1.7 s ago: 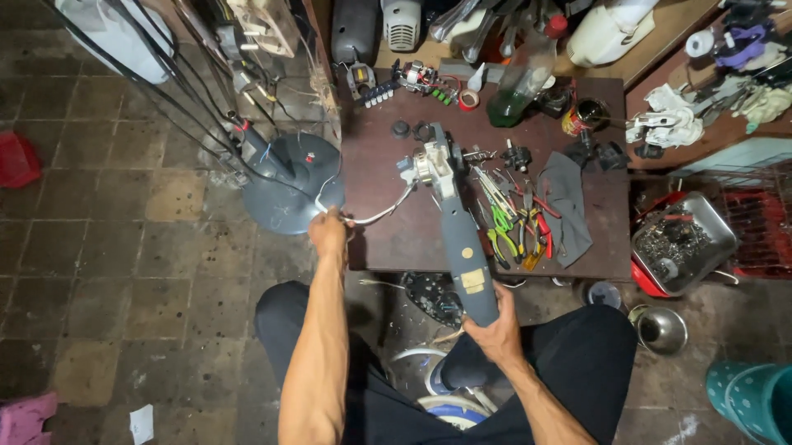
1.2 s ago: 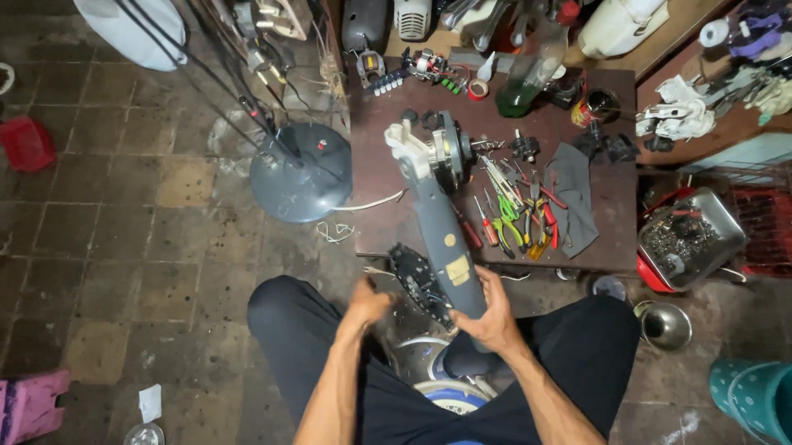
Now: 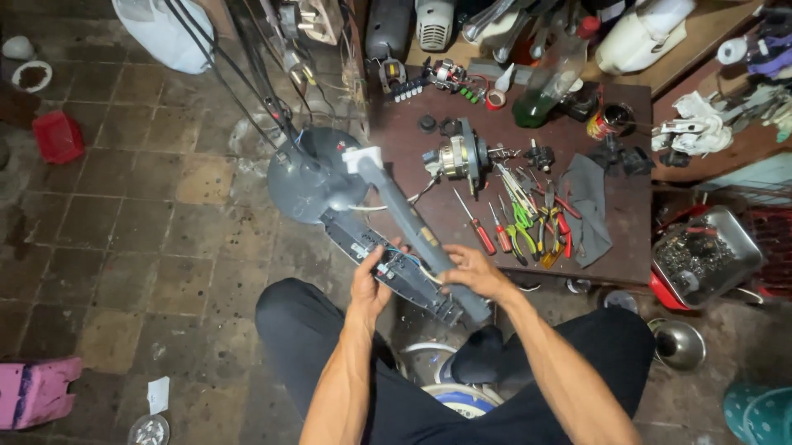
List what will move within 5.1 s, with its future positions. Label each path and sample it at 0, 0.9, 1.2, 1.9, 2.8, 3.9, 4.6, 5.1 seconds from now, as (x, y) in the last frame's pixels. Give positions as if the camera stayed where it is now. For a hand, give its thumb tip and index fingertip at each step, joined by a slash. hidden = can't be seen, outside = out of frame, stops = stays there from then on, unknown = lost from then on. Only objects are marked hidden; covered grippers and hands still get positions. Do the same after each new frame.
grey fan column cover with stickers: (417, 232) (429, 188) (421, 182) (420, 182) (423, 182) (410, 214) (397, 238) (397, 242)
dark fan switch panel with wires: (390, 263) (402, 212) (409, 207) (412, 215) (412, 220) (393, 239) (373, 267) (365, 264)
beige power cord: hidden (448, 298) (446, 297) (442, 296) (433, 290) (446, 308) (462, 287) (468, 306)
left hand: (387, 248)/(394, 241) (400, 200)/(405, 200) (407, 193)/(411, 191) (409, 204)/(415, 203) (409, 206)/(416, 206) (383, 234)/(397, 213) (366, 262)/(380, 245) (358, 265)/(377, 246)
right hand: (438, 283)/(435, 251) (465, 205)/(456, 197) (462, 206)/(450, 200) (455, 205)/(452, 190) (395, 143)/(402, 139) (457, 276)/(471, 261) (457, 301)/(465, 283) (477, 253)/(483, 254)

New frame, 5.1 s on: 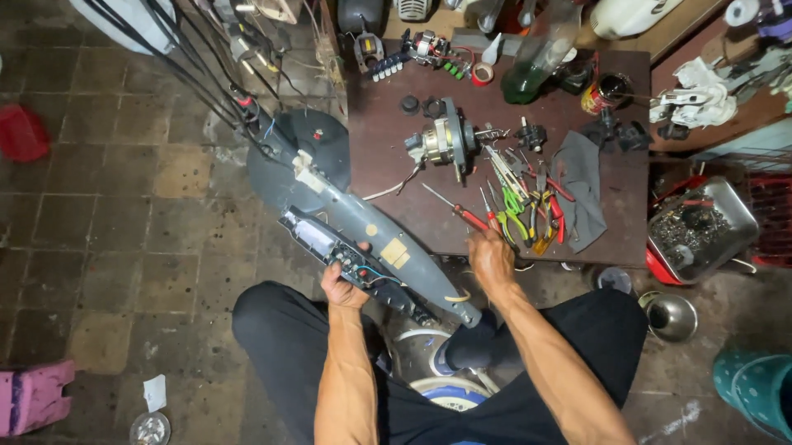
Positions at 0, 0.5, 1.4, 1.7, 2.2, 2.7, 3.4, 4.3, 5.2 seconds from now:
grey fan column cover with stickers: (381, 237) (393, 235) (411, 216) (418, 217) (425, 212) (377, 230) (397, 259) stops
dark fan switch panel with wires: (349, 262) (361, 258) (382, 245) (378, 241) (372, 249) (348, 260) (364, 267) (368, 262) (366, 269)
beige power cord: (458, 298) (464, 291) (440, 266) (430, 256) (433, 250) (440, 265) (449, 284) (451, 281) (457, 285)
left hand: (341, 263)/(360, 242) (359, 260)/(373, 240) (371, 240)/(393, 219) (368, 231)/(391, 208) (359, 240)/(379, 217) (348, 265)/(359, 239) (361, 256)/(364, 250) (373, 264)/(370, 248) (365, 257)/(371, 247)
right hand: (466, 243)/(472, 243) (464, 237)/(466, 238) (414, 258)/(435, 215) (423, 244)/(421, 215) (430, 212)/(436, 205) (396, 271)/(393, 235) (416, 235)/(416, 232) (385, 154)/(387, 159) (447, 260)/(451, 250)

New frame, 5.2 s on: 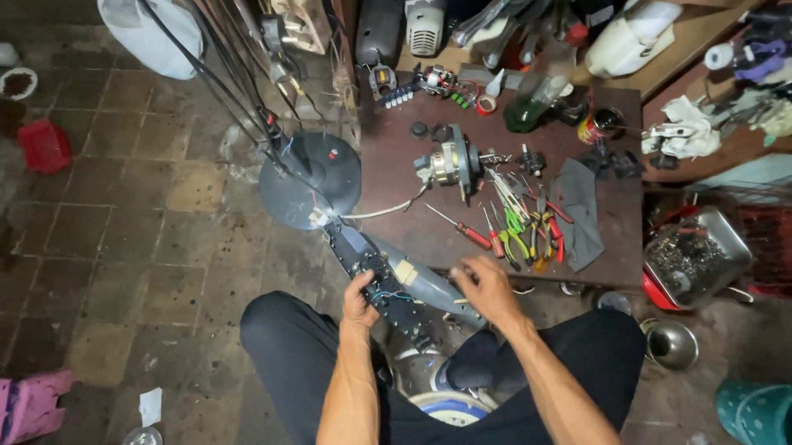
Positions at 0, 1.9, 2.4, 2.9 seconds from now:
beige power cord: (463, 300) (363, 308) (236, 329) hidden
right hand: (454, 274)/(459, 264) (540, 324)/(535, 321) (400, 346)/(398, 339) (395, 342)/(395, 314)

